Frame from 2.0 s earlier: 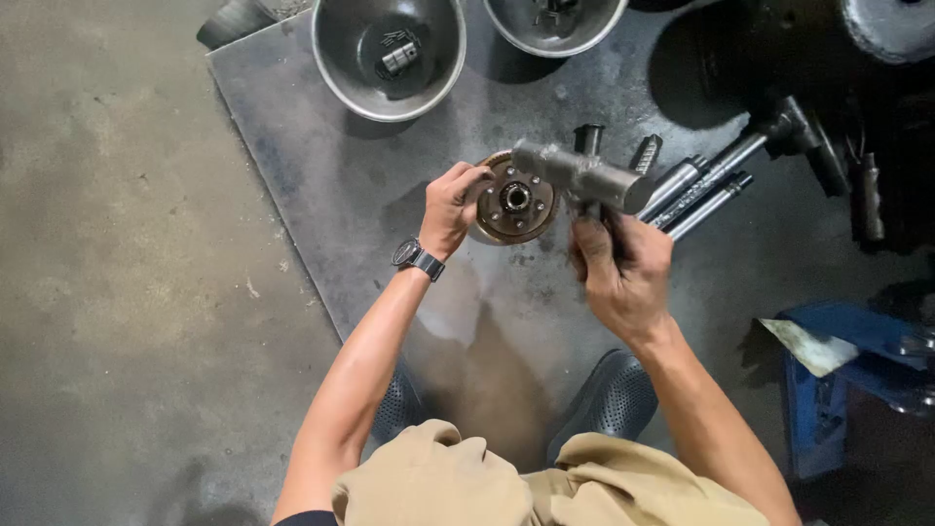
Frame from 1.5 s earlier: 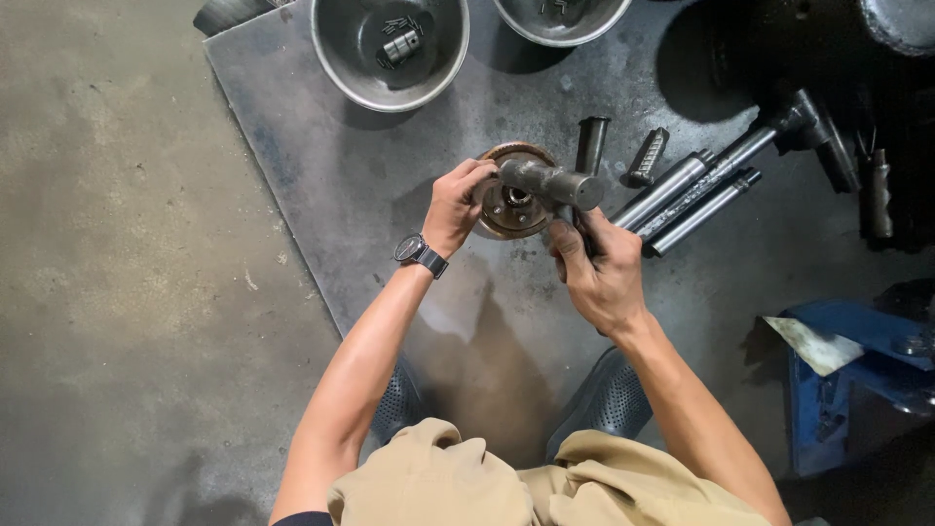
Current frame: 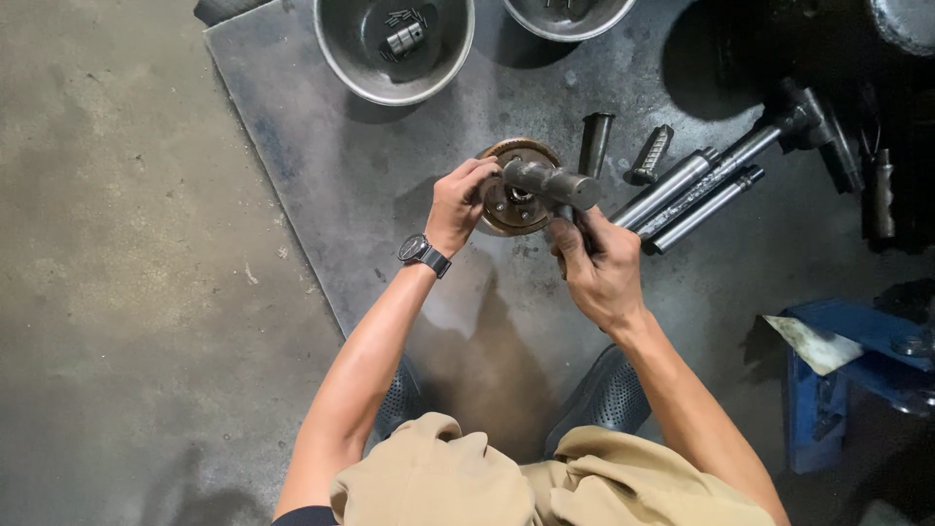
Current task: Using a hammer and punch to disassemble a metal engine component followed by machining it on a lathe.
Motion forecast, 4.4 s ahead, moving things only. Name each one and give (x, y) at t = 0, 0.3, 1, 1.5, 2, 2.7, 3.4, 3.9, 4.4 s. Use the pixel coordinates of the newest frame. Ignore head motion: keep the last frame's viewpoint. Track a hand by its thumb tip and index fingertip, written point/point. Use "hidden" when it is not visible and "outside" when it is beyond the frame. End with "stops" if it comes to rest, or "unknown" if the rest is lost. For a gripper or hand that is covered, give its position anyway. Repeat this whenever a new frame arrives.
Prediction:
steel hammer: (555, 186) (524, 195) (595, 224) (542, 204) (529, 181) (524, 190) (524, 189) (526, 205) (527, 193)
right hand: (554, 224)/(554, 219) (527, 222)/(534, 173) (582, 257)/(592, 193) (543, 228)/(546, 202) (533, 213)/(540, 161) (531, 218)/(533, 173) (529, 216)/(533, 171) (537, 225)/(541, 182) (529, 219)/(527, 184)

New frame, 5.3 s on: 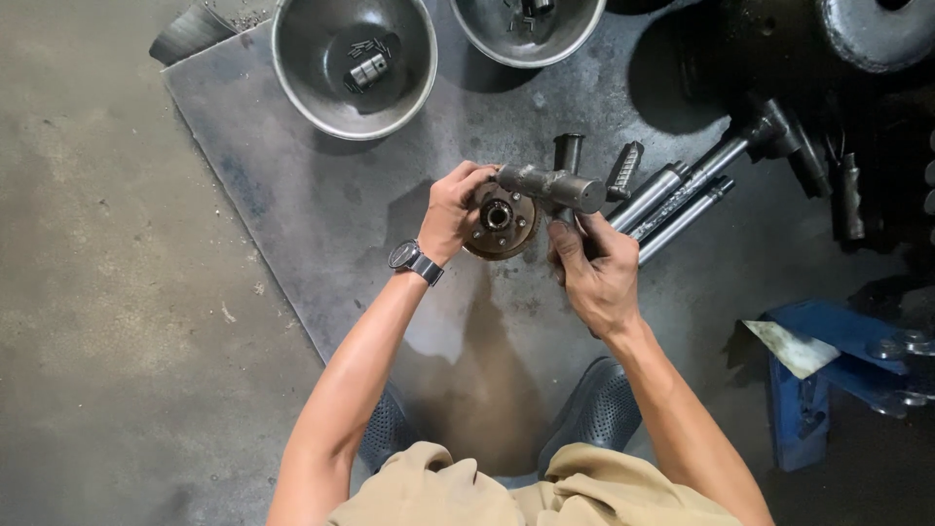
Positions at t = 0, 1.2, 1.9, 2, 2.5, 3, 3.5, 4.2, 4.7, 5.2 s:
steel hammer: (557, 190) (540, 194) (535, 202) (524, 205) (532, 201) (542, 210) (531, 222) (539, 220) (523, 214) (517, 210)
right hand: (550, 230)/(552, 194) (546, 223)/(548, 204) (537, 234)/(543, 186) (533, 235)/(537, 185) (541, 232)/(545, 191) (541, 243)/(543, 199) (536, 246)/(539, 204) (545, 243)/(556, 198) (528, 242)/(533, 187) (524, 240)/(530, 187)

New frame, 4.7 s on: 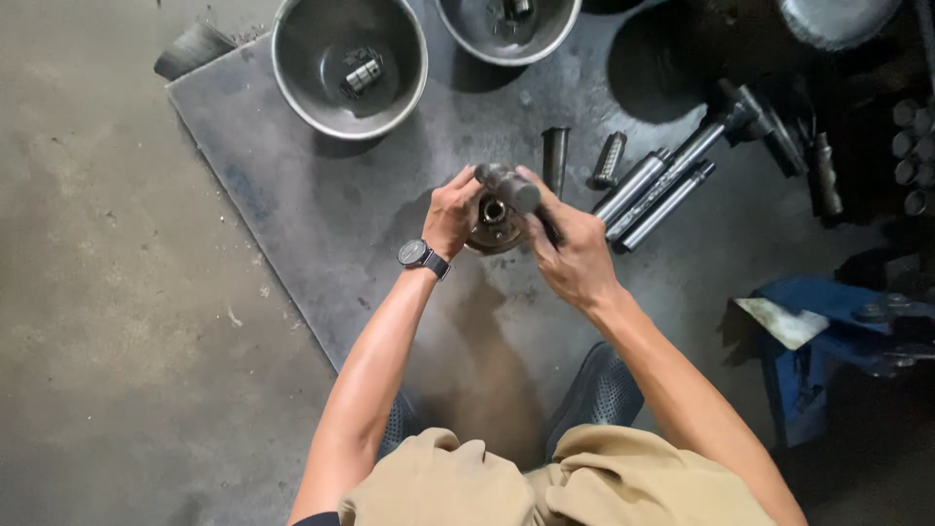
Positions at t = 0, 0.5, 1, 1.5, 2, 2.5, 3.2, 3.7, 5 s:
steel hammer: (514, 191) (509, 190) (507, 194) (523, 193) (579, 187) (564, 189) (561, 198) (571, 206) (556, 197)
left hand: (480, 187)/(493, 175) (481, 193)/(497, 174) (478, 195)/(495, 173) (481, 188)/(488, 173) (498, 198)/(514, 181) (494, 198)/(514, 181) (493, 196)/(516, 181) (501, 202)/(517, 180) (493, 200)/(516, 184)
right hand: (521, 219)/(522, 165) (517, 219)/(520, 167) (516, 217)/(517, 170) (531, 217)/(533, 171) (576, 220)/(573, 197) (561, 223)/(564, 197) (568, 230)/(572, 188) (576, 233)/(576, 205) (564, 229)/(568, 178)

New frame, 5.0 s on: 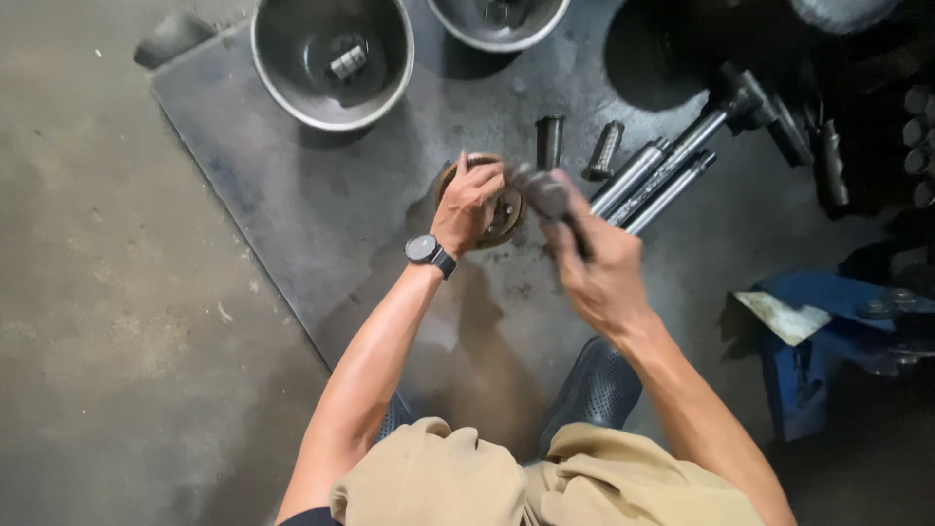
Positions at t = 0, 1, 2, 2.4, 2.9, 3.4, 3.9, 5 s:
steel hammer: (544, 193) (541, 198) (523, 136) (547, 157) (553, 173) (521, 183) (544, 192) (509, 180)
thin metal punch: (463, 161) (461, 164) (438, 264) (475, 158) (467, 157) (459, 155) (464, 153) (459, 161)
left hand: (485, 193)/(508, 176) (495, 191)/(509, 177) (441, 264)/(436, 269) (459, 174)/(472, 153) (475, 178)/(490, 155) (474, 184)/(489, 163) (475, 185)/(493, 168) (475, 191)/(492, 166)
right hand: (552, 226)/(555, 174) (543, 222)/(551, 176) (508, 174)/(515, 162) (537, 205)/(550, 162) (541, 216)/(549, 183) (516, 215)/(523, 176) (528, 218)/(536, 167) (512, 209)/(517, 164)

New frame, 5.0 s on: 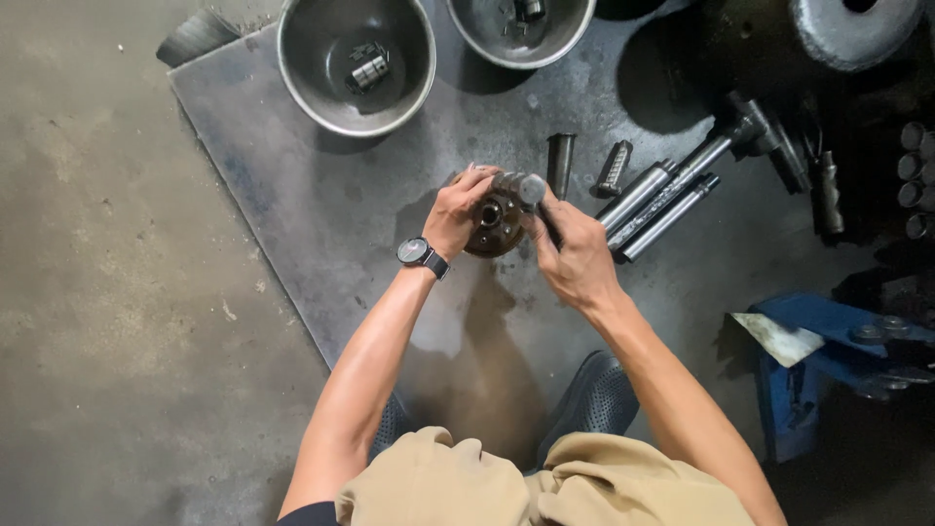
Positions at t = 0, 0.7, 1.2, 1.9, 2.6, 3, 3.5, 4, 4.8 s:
steel hammer: (526, 190) (555, 211) (568, 215) (538, 158) (573, 178) (572, 180) (523, 199) (528, 196) (568, 223)
thin metal punch: (473, 169) (474, 174) (463, 213) (450, 261) (488, 170) (486, 169) (473, 168) stops
left hand: (487, 199)/(505, 175) (479, 196)/(497, 184) (480, 192)/(492, 177) (451, 250)/(449, 247) (483, 189)/(494, 164) (478, 189)/(490, 162) (484, 195)/(499, 176) (478, 198)/(498, 177) (478, 199)/(498, 184)
right hand: (527, 218)/(535, 175) (547, 230)/(555, 190) (540, 231)/(558, 204) (522, 188)/(518, 176) (561, 218)/(564, 191) (558, 217)/(568, 187) (527, 227)/(535, 173) (541, 225)/(541, 179) (546, 223)/(547, 193)

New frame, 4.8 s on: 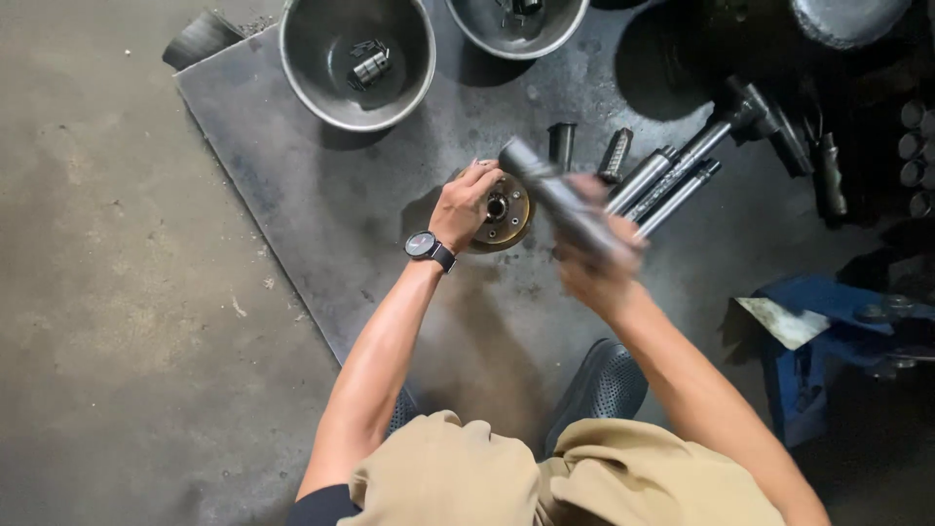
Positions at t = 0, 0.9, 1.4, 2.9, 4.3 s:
steel hammer: (570, 207) (569, 187) (556, 193) (598, 211) (595, 173)
thin metal punch: (479, 164) (496, 172) (496, 176) (423, 169) (500, 158)
left hand: (480, 189)/(499, 174) (495, 182)/(498, 168) (490, 188)/(506, 173) (433, 183)/(434, 178) (496, 173)/(503, 154)
right hand: (548, 208)/(548, 179) (566, 220)/(559, 203) (552, 227)/(550, 194) (564, 229)/(562, 229) (573, 214)/(572, 190)

